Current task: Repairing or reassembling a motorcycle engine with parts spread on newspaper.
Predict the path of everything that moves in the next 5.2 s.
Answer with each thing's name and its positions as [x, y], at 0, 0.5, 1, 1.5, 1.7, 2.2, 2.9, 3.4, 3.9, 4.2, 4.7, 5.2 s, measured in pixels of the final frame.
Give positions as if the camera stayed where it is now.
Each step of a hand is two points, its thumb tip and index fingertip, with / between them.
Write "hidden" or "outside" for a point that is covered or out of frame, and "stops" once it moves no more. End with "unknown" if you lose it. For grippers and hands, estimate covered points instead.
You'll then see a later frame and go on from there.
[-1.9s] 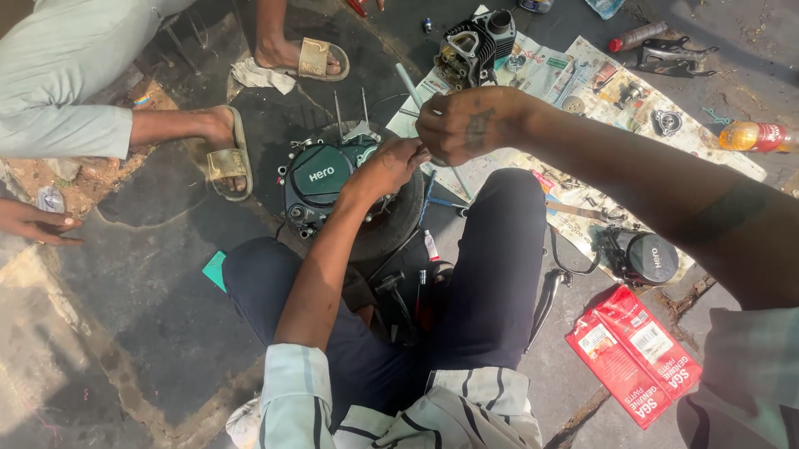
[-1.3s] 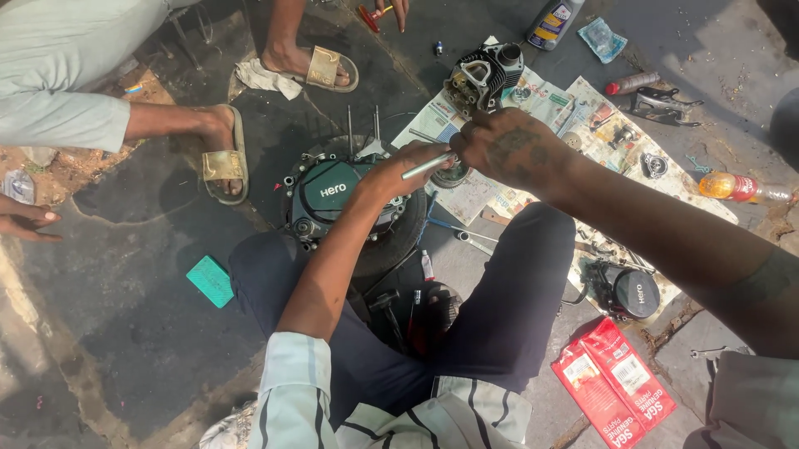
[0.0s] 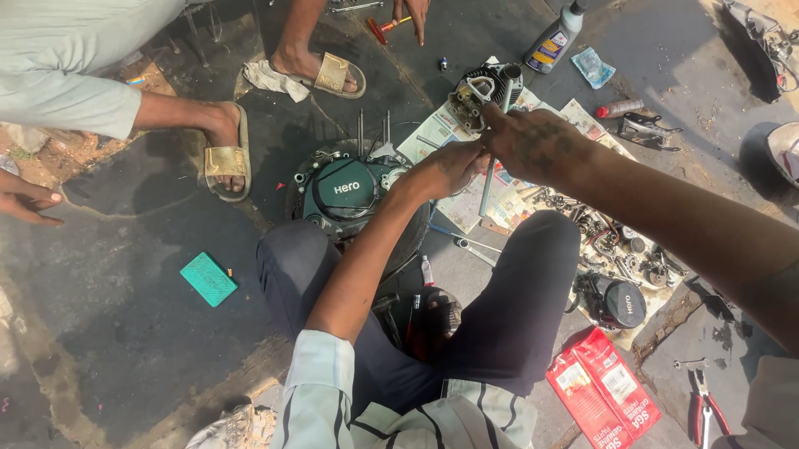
silver T-handle socket wrench: [493, 146] [482, 144] [482, 141] [469, 132] [474, 134] [470, 135] [465, 140] [451, 122] [458, 122] [458, 117] [455, 121] [457, 112]
left hand: [479, 159]/[482, 156] [474, 152]/[469, 152] [478, 146]/[475, 144] [468, 152]/[463, 151] [467, 145]/[462, 154] [468, 149]/[465, 150] [459, 157]/[460, 149] [446, 143]/[447, 138] [448, 144]/[449, 136] [450, 139]/[446, 129] [453, 134]/[448, 133] [448, 141]/[443, 137]
right hand: [490, 151]/[483, 150] [489, 138]/[472, 130] [484, 145]/[483, 124] [492, 139]/[476, 132] [491, 137]/[495, 123] [501, 134]/[502, 124] [463, 157]/[495, 140] [459, 134]/[470, 130] [456, 124]/[463, 130] [481, 125]/[477, 118] [483, 131]/[464, 98] [460, 136]/[449, 120]

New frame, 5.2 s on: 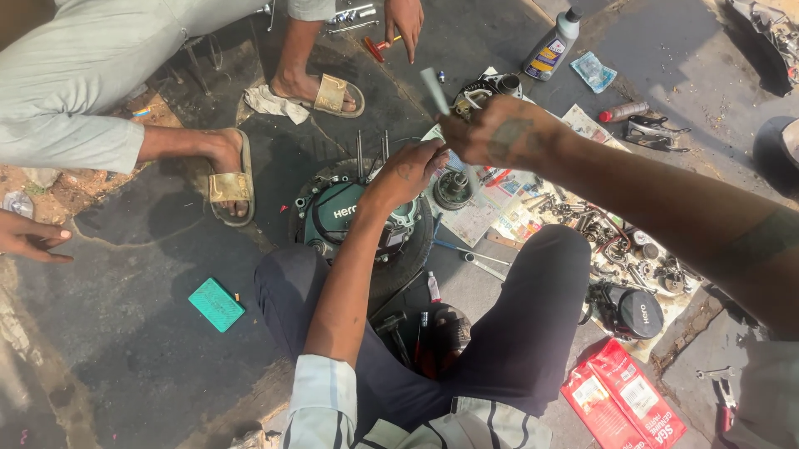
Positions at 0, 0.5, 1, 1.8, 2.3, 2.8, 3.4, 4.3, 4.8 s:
silver T-handle socket wrench: [451, 130] [455, 152] [449, 141] [442, 142] [416, 135] [403, 143] [413, 132] [412, 124] [420, 120]
left hand: [444, 158]/[440, 154] [447, 158]/[442, 156] [445, 159]/[442, 152] [436, 159]/[429, 155] [404, 156]/[402, 147] [401, 158]/[401, 153] [401, 153]/[404, 144] [401, 145]/[403, 137] [404, 151]/[404, 129]
right hand: [454, 155]/[442, 140] [468, 167]/[448, 135] [465, 147]/[439, 148] [462, 139]/[443, 129] [432, 129]/[429, 123] [421, 142]/[417, 136] [414, 137]/[426, 127] [430, 121]/[429, 122] [415, 103]/[451, 105]

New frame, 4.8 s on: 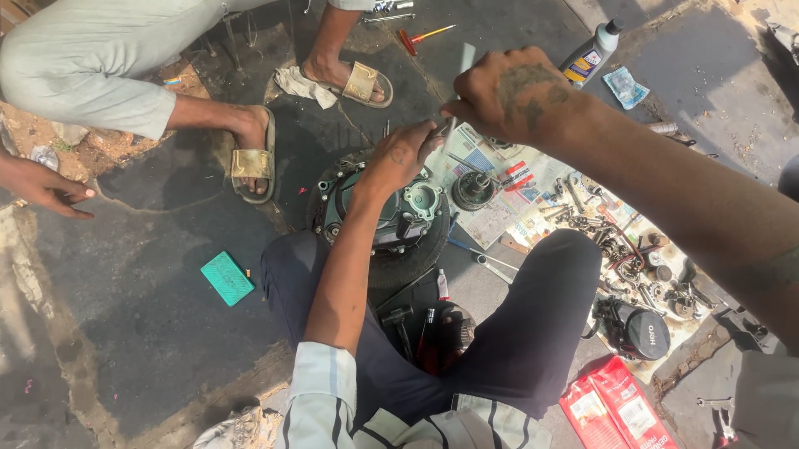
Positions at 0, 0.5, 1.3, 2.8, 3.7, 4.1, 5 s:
silver T-handle socket wrench: [452, 115] [450, 120] [446, 130] [440, 126] [442, 127] [434, 128] [411, 127]
left hand: [431, 145]/[434, 123] [442, 140]/[434, 137] [441, 142]/[436, 135] [446, 144]/[439, 139] [437, 140]/[432, 140] [428, 148]/[425, 142] [404, 155]/[405, 143]
right hand: [453, 95]/[485, 102] [456, 128]/[450, 125] [464, 121]/[458, 124] [470, 127]/[441, 117] [450, 135]/[462, 138] [445, 129]/[446, 121] [425, 135]/[422, 112]

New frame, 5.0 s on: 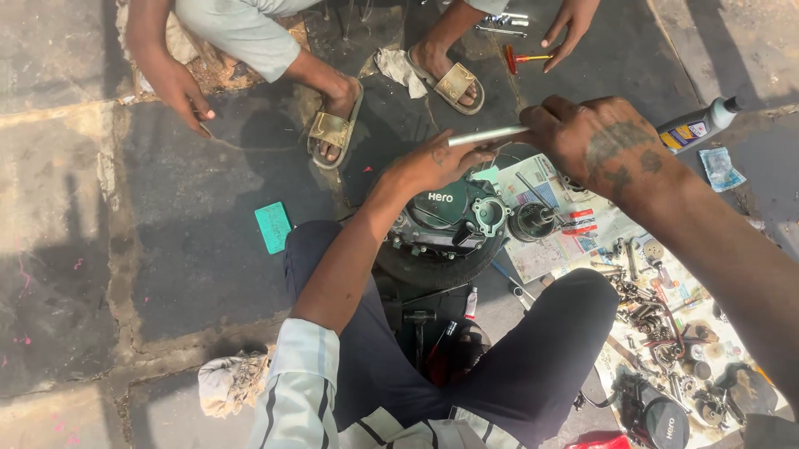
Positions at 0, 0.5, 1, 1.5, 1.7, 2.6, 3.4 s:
silver T-handle socket wrench: [512, 132] [465, 134] [463, 133] [466, 134] [450, 118] [451, 116] [464, 133]
left hand: [490, 158]/[494, 147] [451, 153]/[452, 145] [438, 159]/[438, 146] [448, 152]/[446, 148] [451, 152]/[452, 136] [462, 119]/[467, 123] [476, 139]/[468, 140]
right hand: [531, 141]/[534, 120] [473, 140]/[480, 128] [490, 129]/[479, 116] [499, 135]/[497, 131] [486, 122]/[482, 115] [453, 108]/[478, 126] [461, 144]/[500, 203]

